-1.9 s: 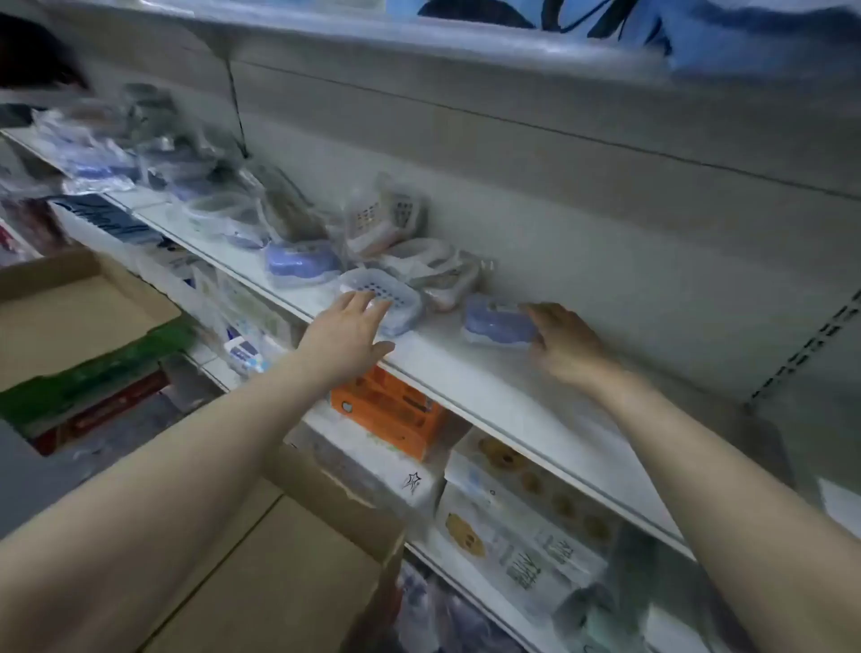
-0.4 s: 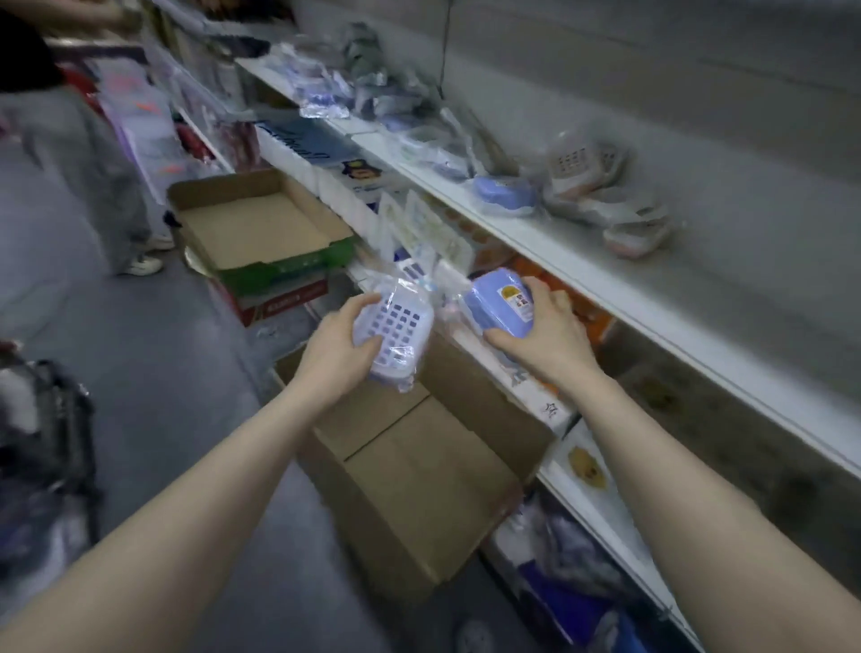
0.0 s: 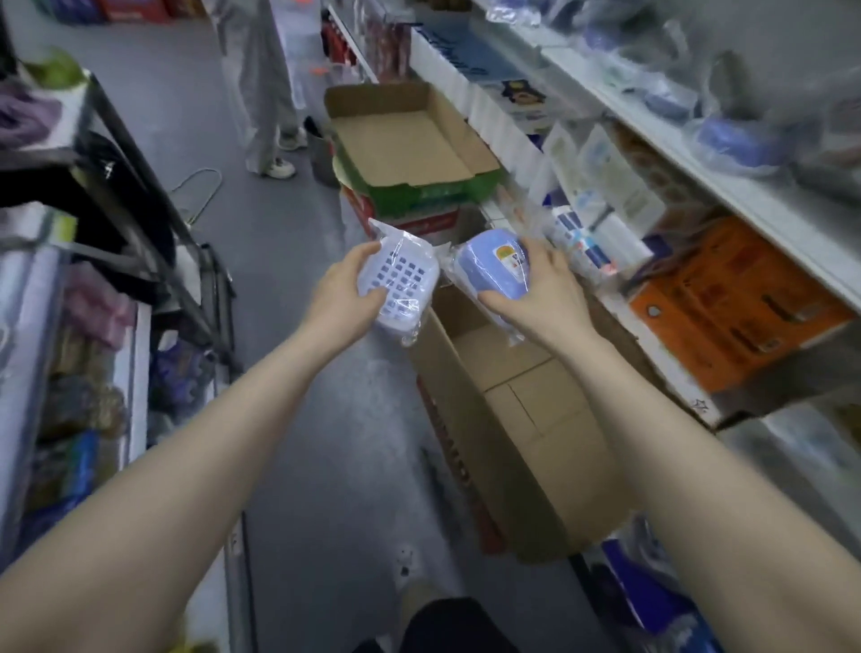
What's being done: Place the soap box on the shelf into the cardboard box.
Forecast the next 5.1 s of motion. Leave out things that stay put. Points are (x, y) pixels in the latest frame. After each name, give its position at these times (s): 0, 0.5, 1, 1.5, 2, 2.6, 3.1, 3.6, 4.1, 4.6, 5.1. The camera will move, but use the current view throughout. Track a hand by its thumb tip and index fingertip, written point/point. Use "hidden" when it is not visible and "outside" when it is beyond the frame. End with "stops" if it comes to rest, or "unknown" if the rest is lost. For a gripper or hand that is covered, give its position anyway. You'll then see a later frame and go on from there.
blue soap box in plastic wrap: (400, 280) (309, 174) (276, 118) (302, 58) (329, 42) (382, 92) (422, 126) (410, 123) stops
blue soap box in plastic wrap: (494, 267) (385, 172) (342, 120) (360, 76) (379, 60) (422, 124) (440, 152) (420, 141) stops
left hand: (379, 287)/(379, 243) (291, 179)/(283, 146) (258, 113)/(255, 92) (285, 44)/(289, 33) (315, 23)/(322, 16) (374, 70)/(386, 64) (402, 109)/(420, 106) (405, 96)/(421, 95) outside outside outside
right hand: (485, 294)/(516, 246) (376, 183)/(400, 149) (328, 125)/(350, 101) (343, 71)/(367, 60) (359, 49)/(385, 42) (402, 98)/(429, 104) (426, 123)/(449, 130) (424, 106)/(444, 109) outside outside outside

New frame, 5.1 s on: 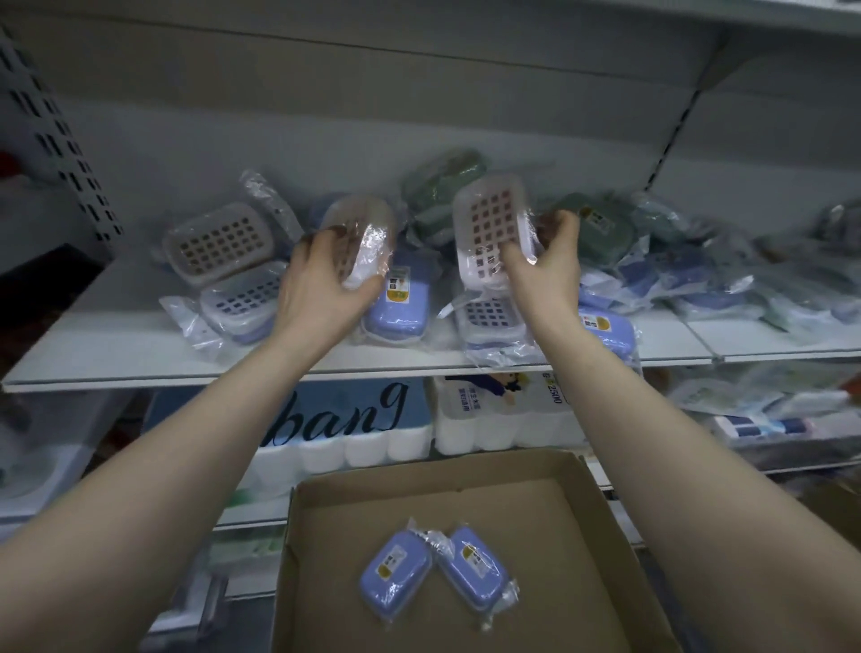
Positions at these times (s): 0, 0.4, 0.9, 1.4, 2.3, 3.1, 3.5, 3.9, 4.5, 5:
pink soap box in plastic wrap: (359, 241) (466, 443) outside outside outside stops
pink soap box in plastic wrap: (494, 232) (554, 434) outside (626, 645) (616, 638) stops
blue soap box in plastic wrap: (249, 300) (249, 300) (249, 300) (249, 300) (249, 300) (290, 332) (374, 547) outside outside outside
blue soap box in plastic wrap: (398, 296) (398, 296) (398, 296) (398, 296) (398, 296) (385, 323) (460, 506) (491, 621) (472, 639) (471, 633)
left hand: (379, 277)/(342, 233) (457, 470)/(427, 415) outside outside/(537, 616) (330, 359)/(301, 313) (303, 367)/(270, 340) (391, 596)/(354, 541) outside/(404, 650) outside/(411, 643) (316, 458)/(300, 405)
right hand: (513, 245)/(539, 219) (581, 455)/(590, 404) outside/(631, 608) (625, 622)/(626, 576) (436, 327)/(441, 285) (375, 374)/(406, 292) (462, 563)/(474, 480) outside/(498, 584) (493, 649)/(479, 582) (437, 403)/(427, 359)

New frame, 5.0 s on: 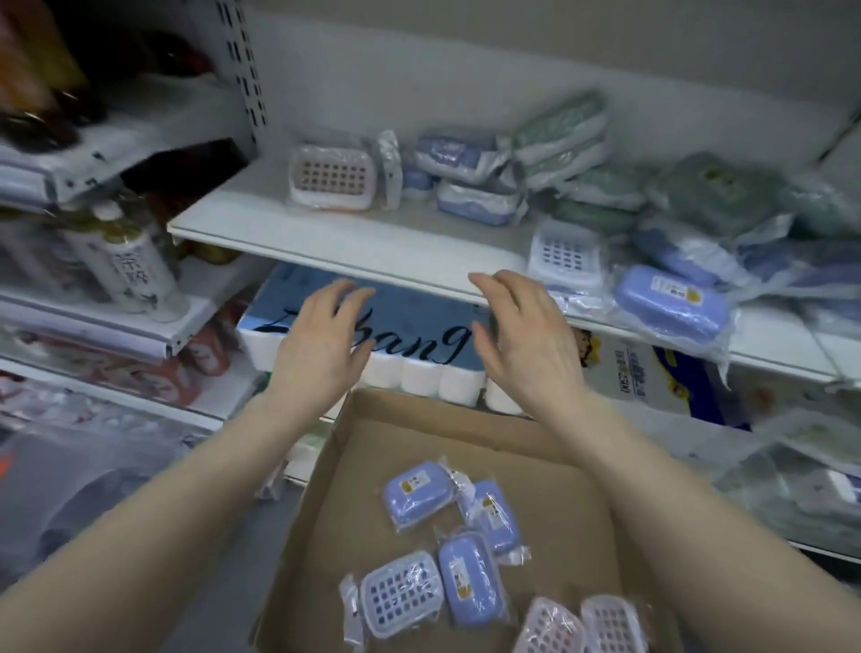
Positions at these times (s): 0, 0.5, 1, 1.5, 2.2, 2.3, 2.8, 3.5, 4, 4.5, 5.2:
pink soap box in plastic wrap: (332, 178) (332, 176) (367, 185) (380, 217) (407, 465) (404, 531) (415, 579) outside (561, 651) stops
blue soap box in plastic wrap: (566, 259) (540, 241) (485, 239) (509, 245) (502, 502) (499, 531) (467, 516) (466, 501) stops
blue soap box in plastic wrap: (671, 303) (671, 303) (671, 303) (671, 303) (671, 303) (671, 303) (671, 303) (671, 303) (671, 303) (691, 305) (607, 306)
green soap box in plastic wrap: (716, 194) (716, 194) (716, 194) (716, 194) (716, 194) (716, 194) (716, 194) (716, 194) (716, 194) (716, 194) (769, 163)
left hand: (366, 342)/(364, 292) (335, 216)/(322, 173) (356, 177)/(361, 162) (395, 213)/(381, 189) (411, 467)/(379, 437) (409, 530)/(377, 515) (413, 570)/(392, 562) (551, 631)/(558, 604) (604, 392)/(617, 371) (722, 337)/(696, 267) (628, 345)/(606, 261)
right hand: (482, 321)/(484, 276) (509, 242)/(539, 235) (479, 226)/(499, 226) (496, 235)/(543, 231) (496, 513)/(528, 478) (496, 540)/(522, 516) (487, 516)/(496, 503) (656, 548)/(657, 520) (753, 388)/(763, 350) (768, 231)/(798, 197) (753, 212)/(823, 154)

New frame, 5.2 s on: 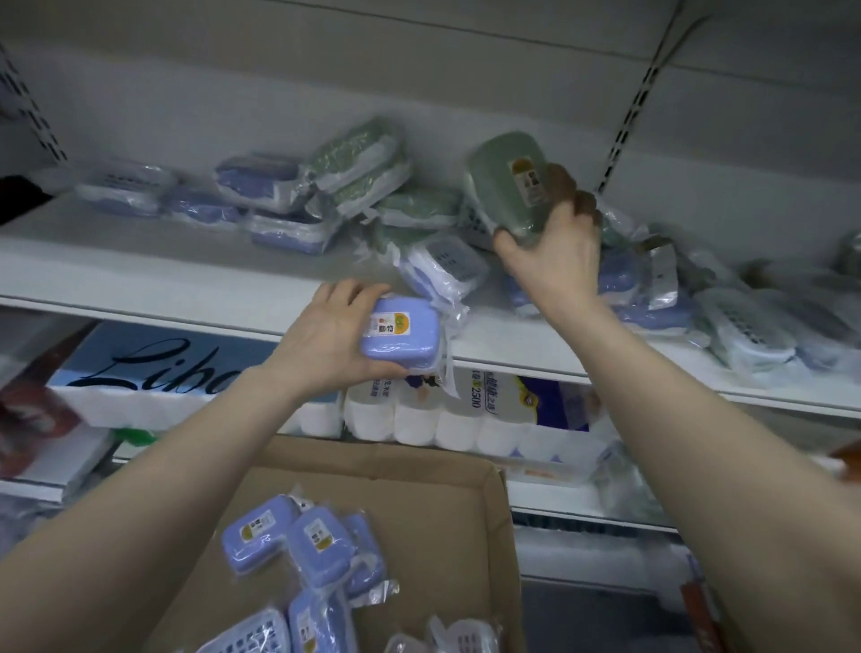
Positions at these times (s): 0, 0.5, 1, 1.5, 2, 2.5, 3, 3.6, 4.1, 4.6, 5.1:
blue soap box in plastic wrap: (400, 331) (339, 425) (308, 534) (344, 492) stops
green soap box in plastic wrap: (513, 184) (474, 458) (447, 532) (436, 535) (443, 537) stops
blue soap box in plastic wrap: (443, 268) (443, 268) (443, 268) (443, 268) (443, 268) (428, 283) (423, 269) (280, 314) (174, 558) (205, 601) (164, 624)
blue soap box in plastic wrap: (534, 279) (534, 279) (534, 279) (534, 279) (534, 279) (536, 264) (525, 262) (447, 303) (283, 513) (252, 485) (247, 492)
left hand: (404, 372)/(385, 288) (339, 476)/(316, 391) (314, 563)/(291, 522) (308, 530)/(282, 478) (323, 420)/(331, 386) (430, 308)/(423, 253) (416, 287)/(411, 246) (276, 325)/(254, 276) (172, 560)/(163, 540) (185, 587)/(183, 580) (182, 568)/(192, 538)
right hand: (504, 232)/(558, 175) (452, 513)/(505, 461) (437, 553)/(463, 520) (429, 521)/(445, 487) (445, 426)/(457, 386) (519, 282)/(540, 245) (505, 295)/(529, 241) (430, 341)/(464, 269) (262, 550)/(295, 488) (239, 511)/(258, 467) (269, 500)/(289, 460)

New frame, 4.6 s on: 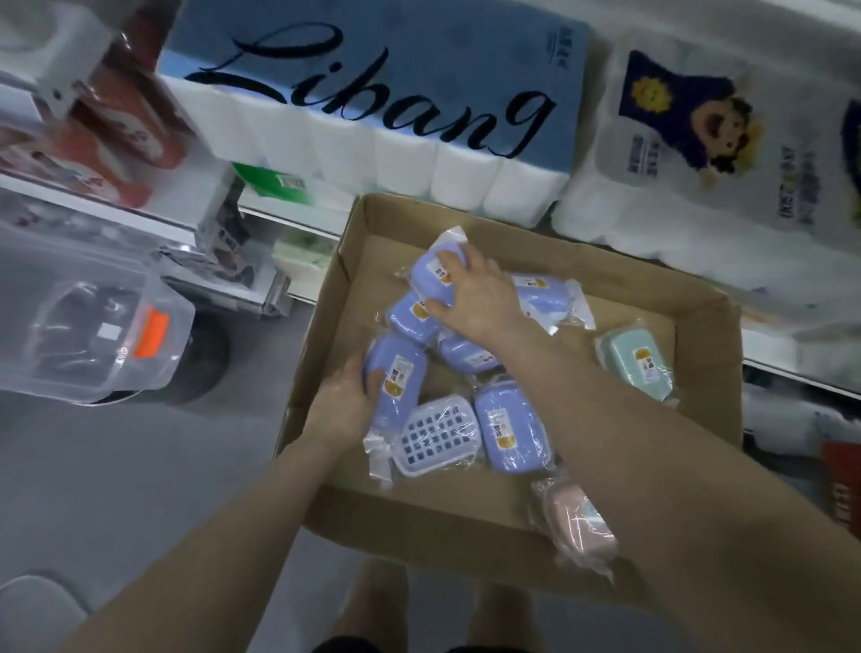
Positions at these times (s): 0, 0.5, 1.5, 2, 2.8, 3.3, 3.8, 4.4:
blue soap box in plastic wrap: (393, 382) (376, 402) hidden hidden (372, 392) stops
blue soap box in plastic wrap: outside outside outside outside outside (688, 74) (505, 378) (486, 402)
green soap box in plastic wrap: outside outside outside outside outside outside (663, 390) (629, 389)
left hand: (377, 368)/(364, 357) (393, 355)/(392, 323) outside outside (633, 14)/outside (613, 153)/(676, 57) (491, 417)/(496, 366) (482, 437)/(467, 374)
right hand: (428, 299)/(442, 249) (505, 298)/(522, 249) outside outside outside outside (664, 424)/(718, 391) (642, 383)/(672, 334)

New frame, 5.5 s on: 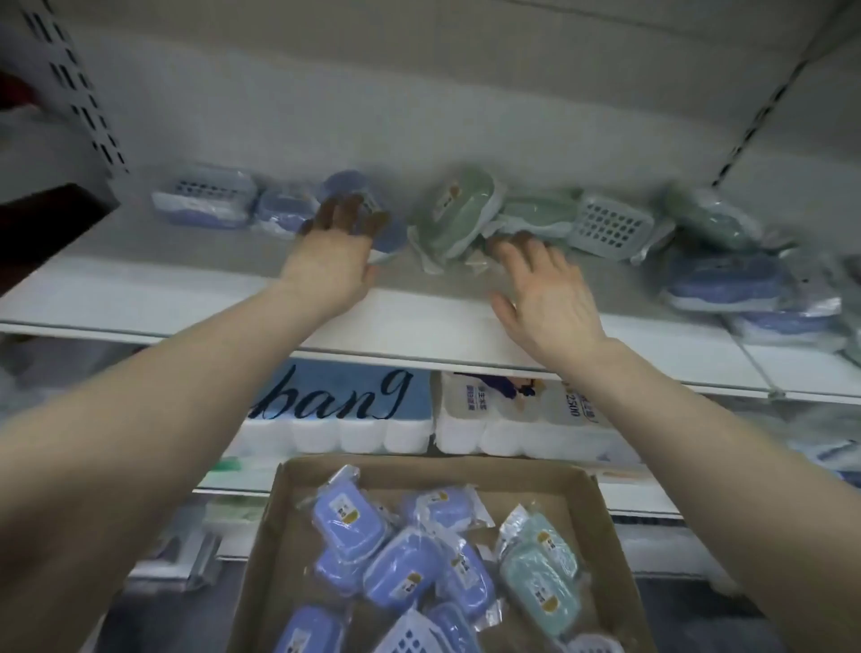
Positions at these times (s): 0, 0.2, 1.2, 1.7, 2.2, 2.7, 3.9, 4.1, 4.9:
blue soap box in plastic wrap: (361, 211) (362, 213) (305, 260) (314, 307) (374, 542) (357, 602) (345, 612) stops
green soap box in plastic wrap: (457, 213) (457, 213) (401, 235) (439, 309) (534, 529) (548, 546) (567, 558) stops
blue soap box in plastic wrap: (206, 195) (206, 195) (206, 195) (206, 195) (206, 195) (206, 195) (206, 195) (206, 195) (190, 203)
left hand: (372, 266)/(378, 215) (390, 246)/(398, 216) (321, 282)/(304, 229) (328, 344)/(308, 284) (388, 592)/(357, 519) (365, 652)/(350, 585) (300, 346)/(288, 292) (256, 281)/(240, 228) (219, 244)/(222, 223)
right hand: (501, 292)/(502, 247) (487, 257)/(492, 217) (385, 261)/(416, 231) (426, 339)/(465, 284) (532, 561)/(559, 520) (551, 572)/(569, 536) (409, 350)/(406, 303) (370, 290)/(372, 243) (301, 223)/(325, 203)

